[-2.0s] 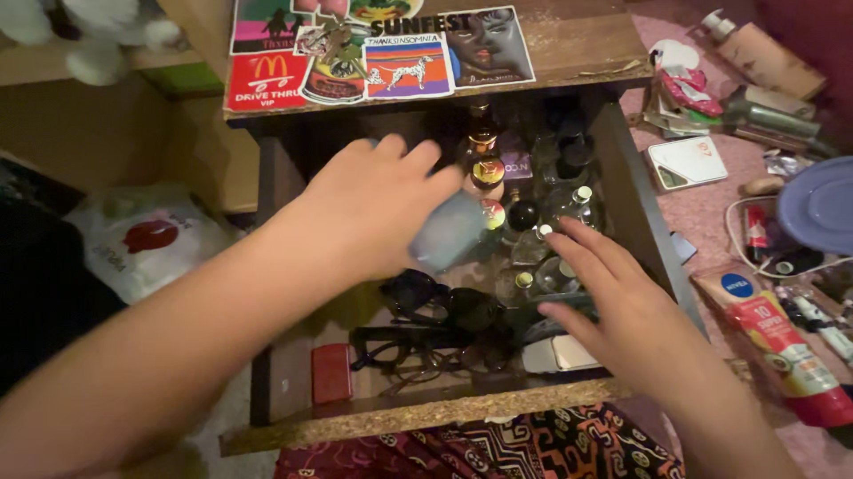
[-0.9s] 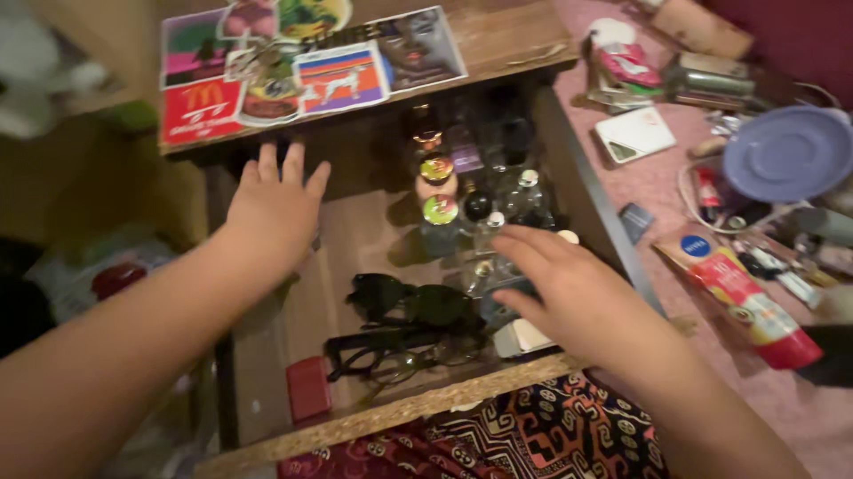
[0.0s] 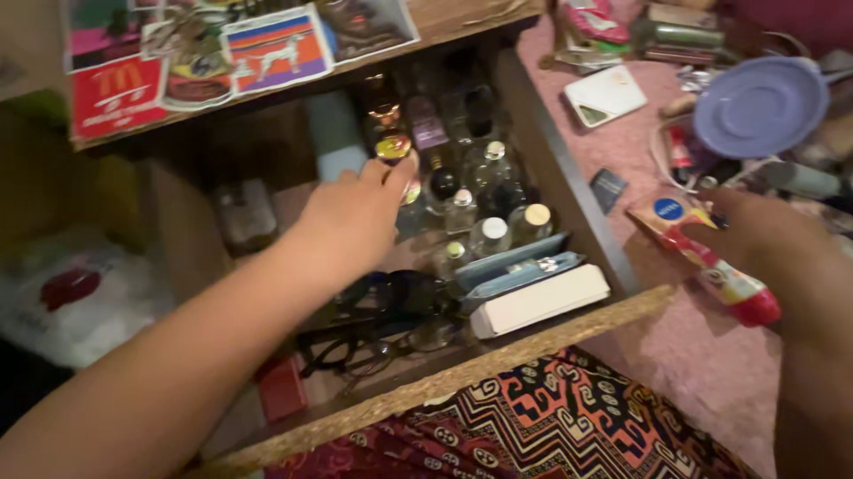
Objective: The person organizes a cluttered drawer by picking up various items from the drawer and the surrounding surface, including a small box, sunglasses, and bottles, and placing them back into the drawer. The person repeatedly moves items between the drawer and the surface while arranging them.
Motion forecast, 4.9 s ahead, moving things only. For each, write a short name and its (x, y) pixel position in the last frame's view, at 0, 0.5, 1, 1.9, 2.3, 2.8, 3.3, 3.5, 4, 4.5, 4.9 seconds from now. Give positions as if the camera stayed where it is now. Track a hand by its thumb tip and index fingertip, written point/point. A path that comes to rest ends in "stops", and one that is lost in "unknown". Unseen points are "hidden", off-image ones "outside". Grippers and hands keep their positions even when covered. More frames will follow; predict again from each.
translucent blue glasses case: (339, 136) (322, 139) (336, 160) (312, 179) (207, 172) (210, 176) (254, 189) (265, 193) (330, 174) (350, 161) (347, 150)
small clear plastic box: (247, 213) (247, 213) (247, 213) (247, 213) (243, 222) (240, 231) (237, 240) (303, 199) (339, 227) (353, 236) hidden
left hand: (380, 227)/(402, 158) (358, 172)/(339, 128) (303, 144)/(300, 159) (352, 174)/(324, 136) (273, 166)/(258, 149) (266, 159)/(251, 149) (276, 157)/(249, 149) (285, 159)/(255, 153) (343, 115)/(314, 130) (334, 109)/(346, 125) (330, 105)/(357, 124)
right hand: (689, 234)/(705, 197) (648, 203)/(666, 163) (485, 286)/(480, 243) (487, 285)/(484, 247) (487, 283)/(483, 246) (487, 283)/(486, 247) (489, 280)/(488, 246) (493, 283)/(492, 247) (499, 283)/(497, 248) (497, 290)/(495, 248) (496, 292)/(495, 253)

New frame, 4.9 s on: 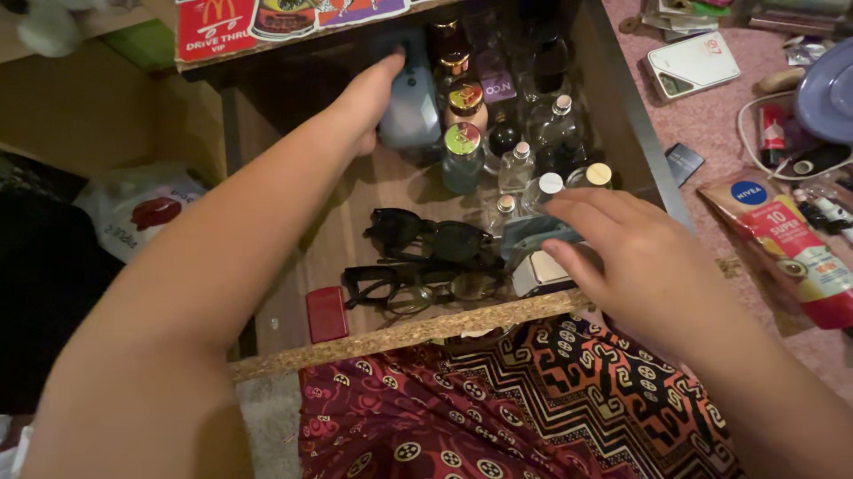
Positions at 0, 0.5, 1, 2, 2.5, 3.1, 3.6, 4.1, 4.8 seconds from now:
translucent blue glasses case: (411, 98) (409, 89) (398, 80) stops
round pink tub with purple lid: (830, 96) (830, 96) (830, 96) outside (400, 123) (301, 125) (329, 79) (288, 77) (288, 77)
white power bank: (692, 67) (692, 67) (692, 67) (692, 67) (692, 67) (692, 67) (692, 67) (692, 67) (692, 47)
left hand: (401, 48)/(424, 73) (397, 154)/(384, 45) (577, 269)/(594, 186) (604, 297)/(677, 215) (422, 239)/(472, 131) (327, 174)/(333, 104) (317, 100)/(317, 93) (483, 158)/(506, 102) (507, 187)/(500, 156)
right hand: (550, 249)/(555, 209) (541, 248)/(551, 205) (701, 161)/(722, 113) outside (579, 181)/(541, 189) (515, 243)/(497, 228) (513, 249)/(498, 223) (546, 231)/(551, 187) (667, 89)/(697, 69)

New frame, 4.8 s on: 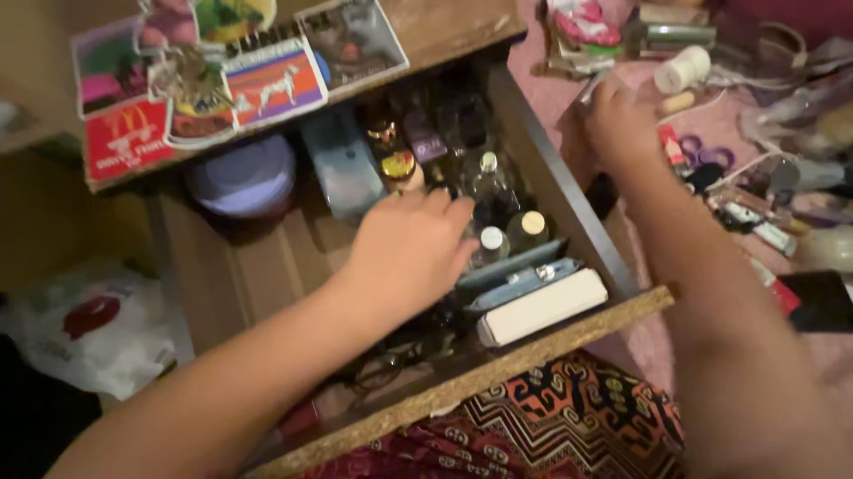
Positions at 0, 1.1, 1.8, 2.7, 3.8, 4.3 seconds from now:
white power bank: (600, 88) (484, 227) (502, 249) (501, 256) (475, 259) (460, 272)
left hand: (466, 253)/(455, 225) (463, 253)/(446, 237) (439, 287)/(505, 240) (446, 275)/(523, 240) (427, 253)/(443, 231) (428, 243)/(441, 228)
right hand: (587, 125)/(608, 105) (521, 292)/(514, 270) (521, 287)/(519, 266) (520, 267)/(516, 229) (501, 260)/(494, 248) (484, 266)/(491, 258)

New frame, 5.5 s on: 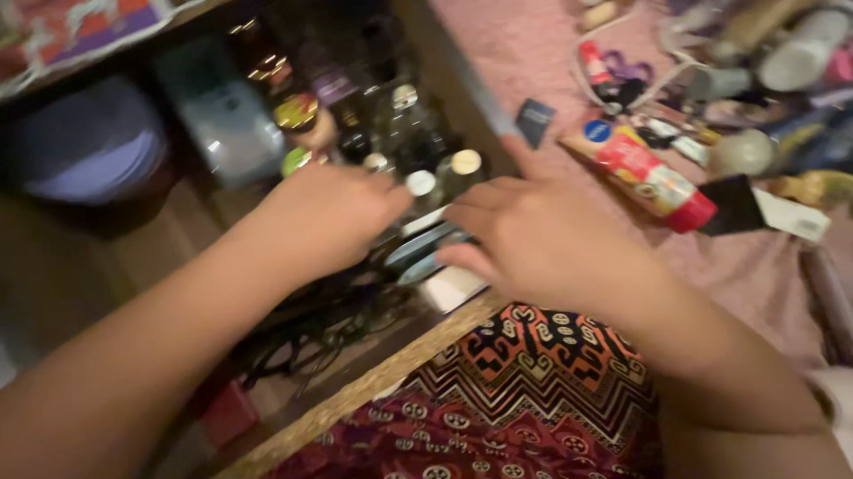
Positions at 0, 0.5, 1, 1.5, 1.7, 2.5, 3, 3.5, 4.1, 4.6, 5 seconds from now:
white power bank: (426, 221) (446, 229) (456, 223) stops
clear pouch of cosmetics: hidden outside outside outside outside outside outside (759, 32) (541, 130) (535, 134) (617, 101)
dark blue lotion tube: (793, 136) (793, 136) (838, 158) (845, 168) (844, 173) (836, 166) stops
left hand: (370, 222)/(387, 211) (415, 236)/(419, 218) (555, 315)/(607, 256) (559, 308)/(604, 266) (568, 308)/(605, 266) (538, 70)/(537, 51) (552, 57)/(568, 5) (600, 143)/outside (504, 148)/(495, 92) (471, 99)/(471, 95) (545, 196)/(570, 87)
right hand: (447, 259)/(461, 226) (538, 225)/(534, 192) (762, 191)/(789, 156) (717, 167)/(737, 161) (713, 160)/(725, 151) outside outside outside (580, 146)/(545, 104) (597, 135)/(547, 97) (603, 141)/(577, 88)

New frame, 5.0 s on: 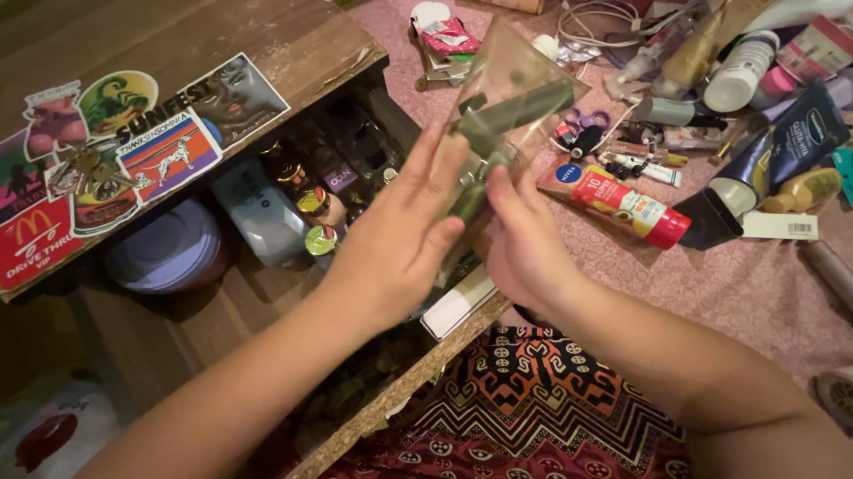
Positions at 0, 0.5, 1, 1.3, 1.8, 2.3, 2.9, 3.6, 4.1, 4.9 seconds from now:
clear pouch of cosmetics: (496, 140) (499, 144) (454, 188) (442, 184) (462, 171) (448, 180) (401, 162) (384, 185) (397, 161) (408, 197)
left hand: (456, 216)/(452, 138) (470, 236)/(404, 114) (439, 223)/(452, 166) (439, 211)/(448, 160) (470, 254)/(421, 118) (471, 231)/(437, 135) (422, 189)/(411, 144) (355, 159)/(398, 129) (424, 217)/(389, 116) (390, 201)/(339, 116)
right hand: (500, 169)/(483, 135) (488, 189)/(492, 142) (526, 145)/(470, 148) (525, 148)/(458, 165) (519, 163)/(451, 159) (504, 175)/(472, 170) (469, 204)/(450, 166) (478, 196)/(445, 171) (480, 190)/(460, 160) (531, 176)/(450, 157)

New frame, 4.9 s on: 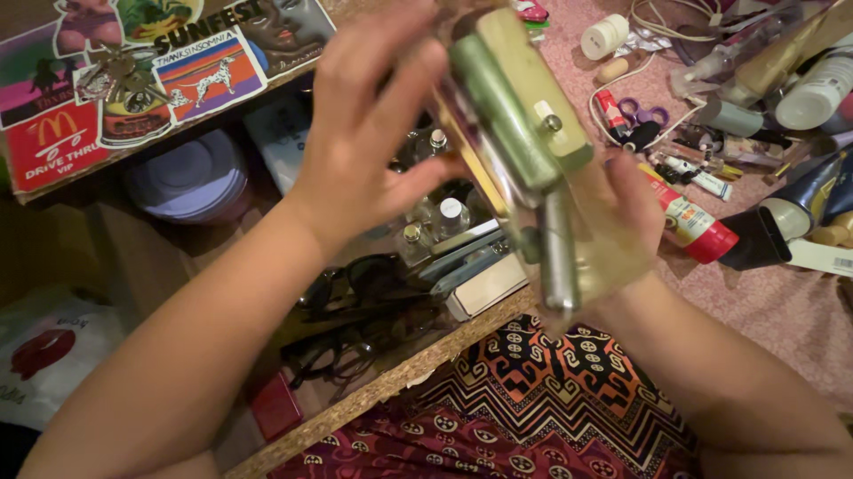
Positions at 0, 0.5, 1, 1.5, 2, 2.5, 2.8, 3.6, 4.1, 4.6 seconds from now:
clear pouch of cosmetics: (533, 153) (522, 134) (567, 113) (560, 144) (207, 331) (224, 233) (240, 231) (282, 228) (269, 237) (270, 231)
black sunglasses: (353, 285) (353, 285) (353, 285) (353, 285) (353, 285) (353, 285) (353, 285) (346, 300) (344, 313) (342, 310)
left hand: (457, 160)/(439, 50) (458, 154)/(477, 58) (508, 211)/(494, 66) (512, 222)/(524, 87) (254, 246)/(268, 236) (239, 197)/(194, 189) (249, 185)/(205, 200) (281, 189)/(207, 147) (269, 201)/(201, 148) (301, 229)/(250, 166)
right hand: (629, 160)/(536, 123) (570, 197)/(562, 102) (541, 202)/(558, 117) (533, 204)/(524, 156) (471, 252)/(438, 209) (450, 246)/(418, 218) (390, 281)/(359, 247) (365, 296)/(361, 281) (366, 302)/(371, 292) (365, 301)/(371, 292)

